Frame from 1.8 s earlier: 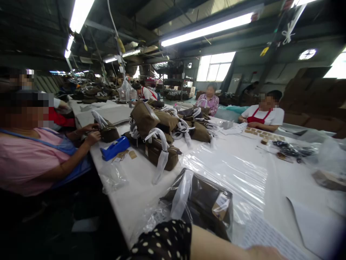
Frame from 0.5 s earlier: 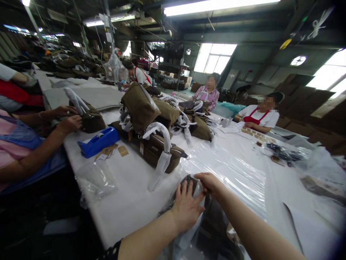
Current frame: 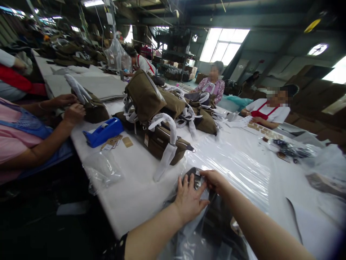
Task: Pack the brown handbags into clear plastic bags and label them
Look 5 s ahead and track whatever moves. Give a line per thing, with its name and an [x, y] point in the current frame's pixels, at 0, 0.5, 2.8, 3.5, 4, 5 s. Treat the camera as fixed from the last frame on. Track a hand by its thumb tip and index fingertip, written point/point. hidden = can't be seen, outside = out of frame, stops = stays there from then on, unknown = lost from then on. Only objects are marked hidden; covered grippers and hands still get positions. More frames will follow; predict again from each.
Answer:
brown handbag: [211, 220] [212, 219] outside hidden hidden outside
clear plastic bag: [203, 231] [204, 231] [261, 244] outside stops
left hand: [210, 203]/[206, 182] [209, 194]/[202, 174] [227, 248]/[217, 185] unknown
right hand: [199, 172]/[201, 176] [201, 171]/[201, 177] outside outside outside outside

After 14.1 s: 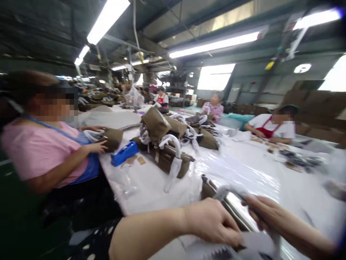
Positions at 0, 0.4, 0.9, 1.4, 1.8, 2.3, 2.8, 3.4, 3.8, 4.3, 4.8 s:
brown handbag: [227, 211] [244, 230] [244, 226] [248, 229] [241, 231] [235, 231] [240, 232] [249, 253] [237, 235] [231, 242] [223, 231]
white wrapping strip: [254, 242] [231, 218] [231, 217] [244, 212] [237, 192] [228, 195] [231, 197] [243, 207] [234, 206] [228, 219] [227, 212]
left hand: [234, 234]/[237, 242] [254, 202]/[255, 208] [251, 202]/[248, 210] [253, 214]/[258, 210] [241, 191]/[238, 202] [241, 192]/[231, 205] [245, 201]/[239, 209] [264, 199]/[256, 198] [251, 183]/[243, 187] unknown
right hand: [246, 195]/[246, 213] [244, 192]/[250, 213] [243, 196]/[252, 215] [245, 200]/[248, 211] [241, 200]/[234, 192] [243, 211]/[229, 186] [240, 211]/[230, 186] [240, 217]/[238, 230] [252, 228]/[239, 206] [254, 229]/[238, 220] [250, 225]/[240, 215]

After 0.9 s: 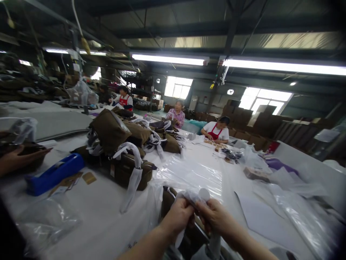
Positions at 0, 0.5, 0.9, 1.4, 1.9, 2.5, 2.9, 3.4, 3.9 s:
brown handbag: [194, 233] [195, 237] [190, 242] [185, 243] [190, 242] outside [187, 248] [181, 259] [176, 248]
white wrapping strip: [184, 227] [192, 219] [188, 200] [180, 205] [183, 207] [191, 216] [185, 215] [179, 233] [180, 223]
left hand: [199, 205]/[198, 213] [197, 223]/[202, 215] [189, 199]/[188, 211] [189, 201]/[182, 216] [192, 209]/[189, 217] [205, 204]/[200, 204] [198, 187]/[193, 192] unknown
right hand: [193, 201]/[200, 217] [195, 205]/[197, 215] [192, 206]/[187, 198] [193, 216]/[183, 193] [191, 217]/[184, 194] [189, 227]/[188, 242] [199, 233]/[189, 213] [200, 235]/[188, 229] [198, 230]/[190, 222]

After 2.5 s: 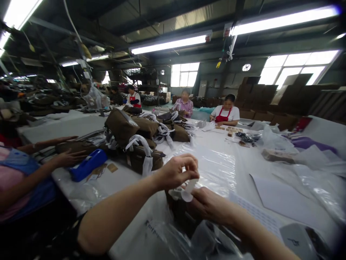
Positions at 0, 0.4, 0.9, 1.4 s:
brown handbag: [194, 225] [187, 214] [182, 222] [179, 215]
white wrapping strip: [189, 189] [187, 190] [180, 203] [183, 197]
left hand: [200, 178]/[196, 178] [198, 166]/[194, 172] unknown
right hand: [188, 198]/[188, 210] [199, 203]/[190, 188] [198, 204]/[189, 201] [199, 202]/[192, 196]

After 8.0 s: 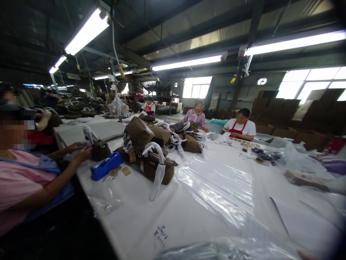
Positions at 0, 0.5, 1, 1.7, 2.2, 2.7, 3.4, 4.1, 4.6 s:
brown handbag: [200, 241] [204, 241] [207, 200] [202, 210] [209, 214] [210, 217] [208, 210] [205, 209] [204, 213]
clear plastic bag: [201, 224] [207, 218] [209, 216] [199, 238] [211, 250] [213, 259] [211, 240] [206, 240] [204, 236]
piece of clear tape: hidden hidden hidden hidden hidden hidden outside [197, 224] hidden

